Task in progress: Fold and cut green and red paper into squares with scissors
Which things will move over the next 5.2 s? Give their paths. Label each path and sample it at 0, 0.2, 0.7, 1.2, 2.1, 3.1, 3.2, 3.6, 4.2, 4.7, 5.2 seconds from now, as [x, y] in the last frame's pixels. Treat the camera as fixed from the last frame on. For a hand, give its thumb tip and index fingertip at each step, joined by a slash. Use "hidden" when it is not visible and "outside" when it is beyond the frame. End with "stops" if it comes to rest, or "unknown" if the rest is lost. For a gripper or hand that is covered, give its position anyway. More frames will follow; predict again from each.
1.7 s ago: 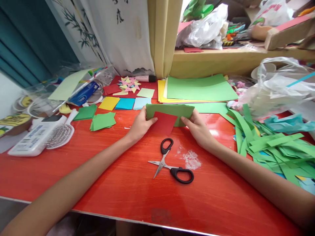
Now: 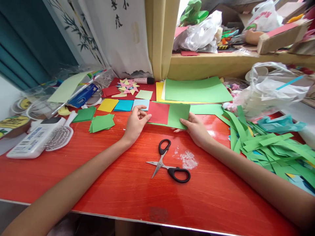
stack of green paper rectangles: [169, 115] [169, 115] [169, 113] [169, 115] [170, 114] [169, 115] [168, 116] [168, 116] [169, 115] [170, 113] [170, 106]
red paper square: [158, 113] [160, 115] [160, 116] [160, 118] [161, 122] [161, 120] [161, 121] [159, 117] [160, 116] [160, 114] [159, 110]
left hand: [151, 115]/[147, 109] [152, 117]/[149, 112] [154, 118]/[152, 115] [153, 119]/[153, 117] [154, 117]/[152, 117] [154, 119]/[156, 107] [154, 118]/[156, 107] [152, 116]/[157, 111] [156, 119]/[159, 115] [156, 120]/[159, 115] [156, 117]/[158, 113]
right hand: [179, 119]/[176, 109] [179, 119]/[176, 109] [180, 117]/[178, 107] [180, 118]/[177, 107] [182, 117]/[181, 107] [179, 120]/[175, 109] [178, 120]/[175, 109] [177, 121]/[174, 111] [179, 119]/[177, 108] [181, 117]/[179, 108] [186, 111]/[178, 111]

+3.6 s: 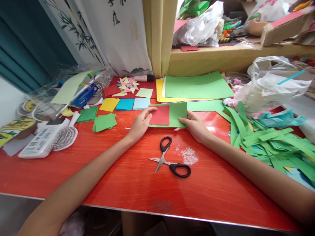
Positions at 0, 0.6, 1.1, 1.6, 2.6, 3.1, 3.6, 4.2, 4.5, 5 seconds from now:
stack of green paper rectangles: [168, 115] [170, 114] [170, 112] [170, 105] [176, 109] [177, 110] [171, 106] [170, 112] [169, 112] [167, 106]
red paper square: [159, 115] [160, 114] [161, 113] [160, 108] [165, 114] [165, 114] [160, 111] [159, 116] [159, 115] [157, 110]
left hand: [153, 115]/[157, 109] [157, 118]/[160, 113] [157, 118]/[160, 114] [157, 116]/[159, 112] [163, 120]/[160, 112] [164, 121]/[160, 115] [158, 117]/[157, 111] [157, 120]/[156, 115] [156, 119]/[156, 114] [156, 116]/[155, 111]
right hand: [178, 119]/[174, 109] [179, 117]/[177, 106] [181, 115]/[179, 106] [186, 110]/[178, 109] [173, 120]/[170, 124] [173, 120]/[170, 124] [179, 116]/[178, 112] [183, 113]/[180, 109] [185, 114]/[180, 111] [184, 111]/[179, 106]

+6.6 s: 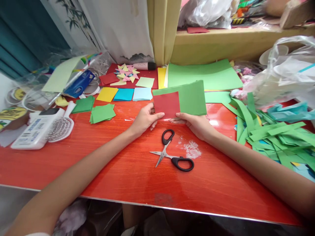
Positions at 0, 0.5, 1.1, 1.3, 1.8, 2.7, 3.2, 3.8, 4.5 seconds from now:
stack of green paper rectangles: [179, 100] [175, 96] [173, 103] [172, 103] [173, 103] [173, 100] [173, 100] [177, 99] [181, 101]
red paper square: [167, 106] [161, 102] [161, 107] [161, 108] [161, 107] [163, 103] [162, 103] [164, 102] [168, 104]
left hand: [166, 114]/[163, 109] [160, 110]/[159, 102] [157, 111]/[157, 104] [157, 112]/[157, 104] [157, 112]/[157, 105] [157, 110]/[157, 105] [159, 109]/[157, 102] [160, 109]/[157, 104] [164, 111]/[159, 106]
right hand: [176, 114]/[175, 114] [185, 107]/[182, 101] [188, 107]/[187, 101] [186, 110]/[185, 100] [185, 111]/[184, 101] [189, 108]/[186, 100] [188, 108]/[188, 100] [192, 101]/[183, 103] [177, 112]/[174, 123]

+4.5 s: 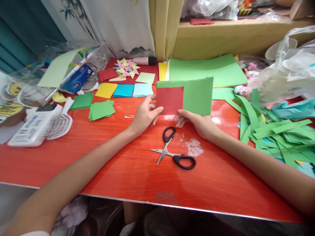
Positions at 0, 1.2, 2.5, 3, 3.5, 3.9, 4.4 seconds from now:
stack of green paper rectangles: [184, 97] [184, 95] [176, 96] [174, 99] [174, 96] [174, 96] [178, 92]
red paper square: [170, 100] [170, 101] [163, 100] [163, 104] [163, 101] [163, 100] [164, 98]
left hand: [165, 107]/[160, 102] [166, 109]/[163, 102] [160, 105]/[161, 98] [159, 107]/[160, 100] [159, 104]/[161, 101] stops
right hand: [179, 109]/[176, 120] [179, 109]/[178, 118] [193, 99]/[191, 93] [189, 103]/[189, 96] [191, 102]/[191, 97] [190, 102]/[191, 98] [186, 104]/[181, 102]

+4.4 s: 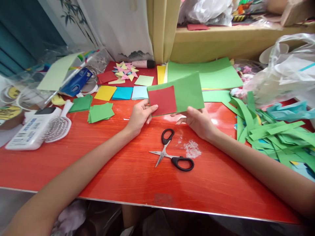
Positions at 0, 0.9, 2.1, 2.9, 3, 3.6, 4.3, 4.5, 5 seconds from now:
stack of green paper rectangles: [176, 95] [180, 99] [173, 102] [176, 93] [176, 94] [175, 102] [174, 101] [173, 101] [172, 97]
right hand: [184, 107]/[178, 104] [175, 114]/[173, 121] [186, 106]/[184, 100] [183, 106]/[182, 106] [183, 106]/[183, 106] [187, 105]/[185, 99] [188, 106]/[186, 99] [186, 107]/[185, 101] [188, 103]/[188, 97]

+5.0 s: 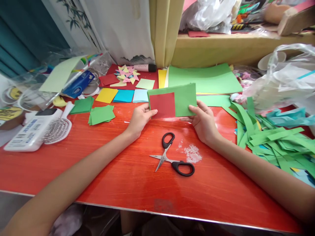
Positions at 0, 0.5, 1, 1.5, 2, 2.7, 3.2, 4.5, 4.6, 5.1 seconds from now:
right hand: [189, 107]/[189, 102] [178, 113]/[176, 114] [189, 108]/[186, 102] [186, 110]/[182, 102] [184, 110]/[185, 108] [180, 112]/[179, 110] [180, 111]/[177, 109] [188, 109]/[183, 105] [191, 106]/[188, 103] [183, 113]/[179, 110]

